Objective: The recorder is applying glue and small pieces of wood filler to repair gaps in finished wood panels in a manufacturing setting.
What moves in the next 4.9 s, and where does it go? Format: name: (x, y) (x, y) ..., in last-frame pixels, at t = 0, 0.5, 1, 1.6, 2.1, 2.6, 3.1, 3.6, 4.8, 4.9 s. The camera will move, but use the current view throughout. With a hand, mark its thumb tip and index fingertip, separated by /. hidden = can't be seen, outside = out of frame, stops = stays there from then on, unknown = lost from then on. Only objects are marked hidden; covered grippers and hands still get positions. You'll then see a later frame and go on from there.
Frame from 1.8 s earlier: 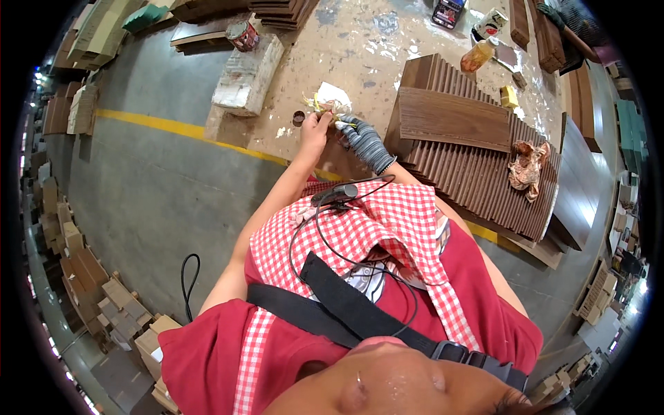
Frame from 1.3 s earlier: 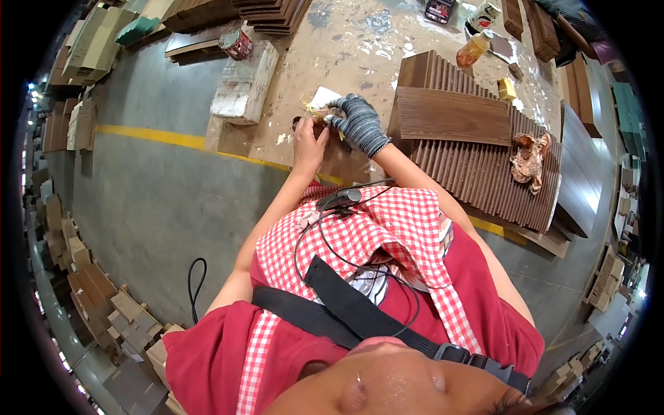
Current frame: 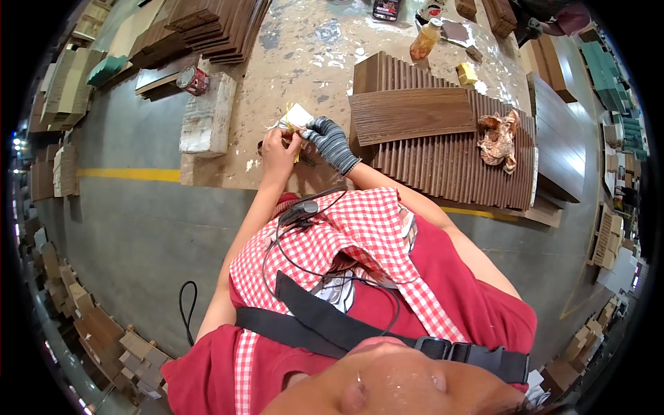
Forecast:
small white plastic bag tied with yellow string: (296, 123) (289, 124) (286, 143) (293, 142) (279, 116) (283, 115) (285, 115) (294, 116) stops
left hand: (296, 136)/(289, 137) (293, 135)/(286, 138) (292, 162)/(282, 158) (289, 154)/(281, 147) (279, 127)/(271, 124) (276, 123)/(272, 117) (283, 130)/(276, 126) (288, 129)/(276, 127) (285, 131)/(282, 129) (284, 129)/(283, 127)
right hand: (303, 133)/(307, 132) (298, 131)/(302, 133) (297, 146)/(302, 144) (307, 137)/(304, 137) (289, 122)/(291, 113) (291, 123)/(295, 112) (292, 129)/(296, 123) (301, 125)/(309, 115) (307, 128)/(307, 122) (306, 129)/(306, 123)

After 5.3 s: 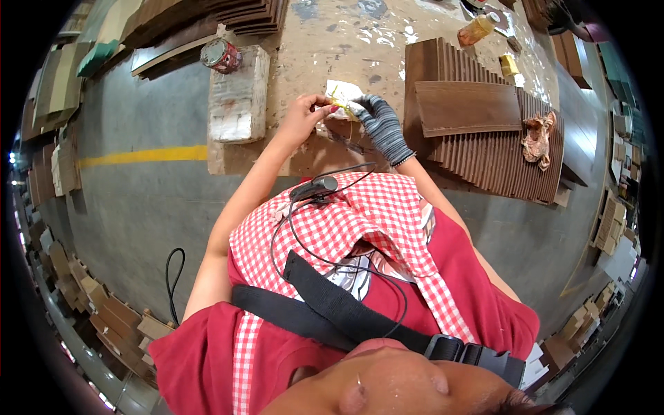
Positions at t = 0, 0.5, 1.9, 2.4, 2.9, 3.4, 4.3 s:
small white plastic bag tied with yellow string: (341, 103) (339, 100) (341, 99) (343, 100) (338, 101) (341, 102) (351, 93)
left hand: (332, 109)/(331, 107) (341, 114)/(326, 106) (332, 109)/(329, 105) (337, 108)/(336, 107) (329, 113)/(329, 111) (332, 115)/(334, 113) (345, 108)/(341, 97)

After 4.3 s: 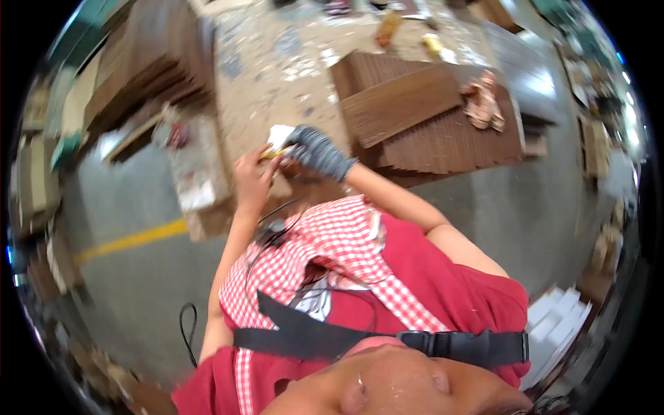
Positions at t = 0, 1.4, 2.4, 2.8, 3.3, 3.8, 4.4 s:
small white plastic bag tied with yellow string: (279, 144) (282, 155) (273, 190) (259, 164) (257, 158) (259, 158) (262, 160)
left hand: (277, 160)/(271, 151) (284, 167)/(280, 163) (269, 204)/(267, 194) (256, 175)/(258, 170) (248, 170)/(250, 162) (256, 174)/(255, 162) (259, 174)/(254, 162)
right hand: (288, 154)/(288, 146) (289, 166)/(289, 156) (295, 189)/(281, 184) (285, 169)/(277, 159) (275, 163)/(270, 156) stops

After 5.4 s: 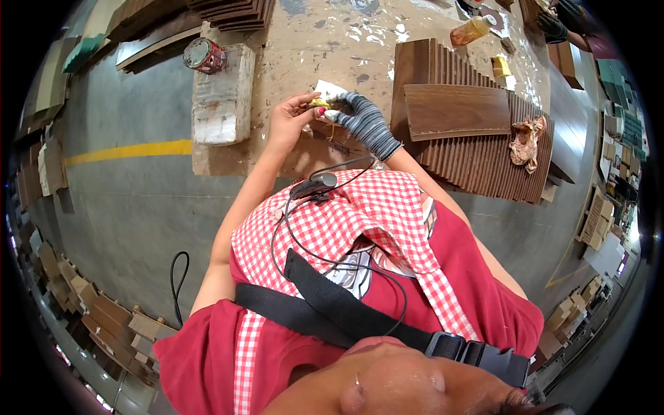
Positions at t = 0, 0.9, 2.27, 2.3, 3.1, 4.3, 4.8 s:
small white plastic bag tied with yellow string: (328, 103) (332, 107) (334, 107) (334, 107) (335, 105) (336, 103) (351, 97)
left hand: (320, 111)/(320, 95) (322, 112)/(320, 100) (319, 110)/(320, 106) (320, 110)/(320, 107) (322, 113)/(324, 110) (324, 111)/(325, 106) (340, 100)/(338, 97)
right hand: (329, 115)/(335, 103) (343, 113)/(335, 109) (341, 110)/(344, 102) (341, 111)/(344, 103) (341, 112)/(345, 106) (347, 114)/(346, 105) (359, 110)/(359, 103)

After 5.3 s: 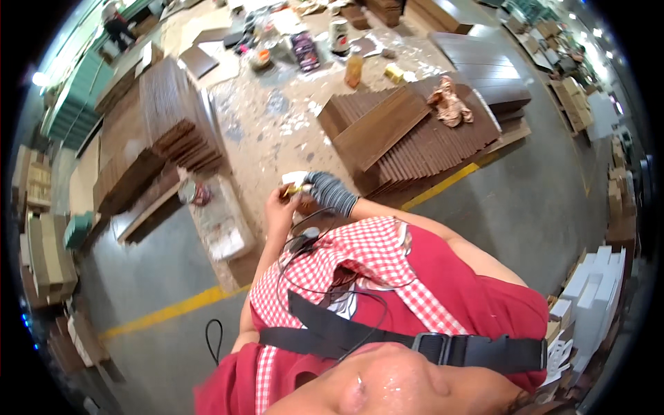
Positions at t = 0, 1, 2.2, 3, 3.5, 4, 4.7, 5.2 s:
small white plastic bag tied with yellow string: (295, 186) (287, 158) (296, 182) (291, 173) (281, 185) (286, 179) (286, 187) (289, 184)
left hand: (296, 198)/(290, 189) (282, 163)/(281, 153) (294, 191)/(291, 182) (282, 169)/(283, 159) (276, 175)/(280, 161) (273, 177)/(273, 176) (285, 185)/(283, 186) (288, 186)/(285, 190)
right hand: (300, 199)/(303, 187) (297, 155)/(297, 151) (302, 184)/(305, 181) (296, 171)/(303, 170) (287, 177)/(286, 166) (298, 162)/(297, 167) (295, 181)/(292, 183) (299, 174)/(299, 179)

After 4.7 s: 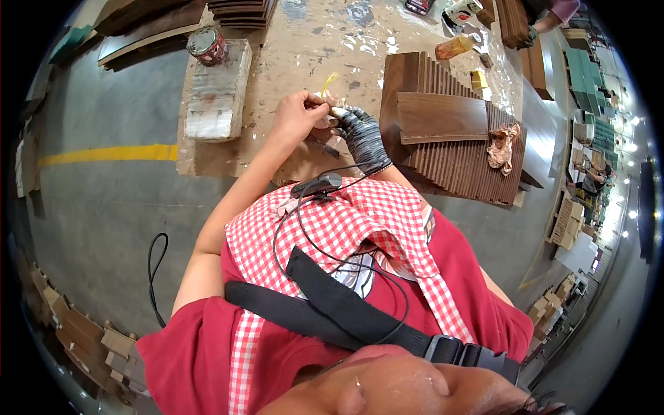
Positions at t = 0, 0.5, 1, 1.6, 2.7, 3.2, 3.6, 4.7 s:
small white plastic bag tied with yellow string: (325, 110) (329, 108) (327, 109) (331, 110) (351, 117) (346, 118) (339, 107) (340, 112)
left hand: (327, 109)/(321, 106) (330, 112)/(321, 112) (330, 116)/(324, 113) (332, 117)/(325, 110) (348, 122)/(340, 105) (340, 128)/(334, 115) (331, 118)/(326, 110) (332, 130)/(321, 129)
right hand: (341, 111)/(335, 109) (348, 105)/(342, 107) (349, 118)/(340, 113) (348, 113)/(343, 108) (353, 120)/(350, 114) (371, 117)/(385, 95) (344, 121)/(349, 115) (344, 130)/(341, 119)

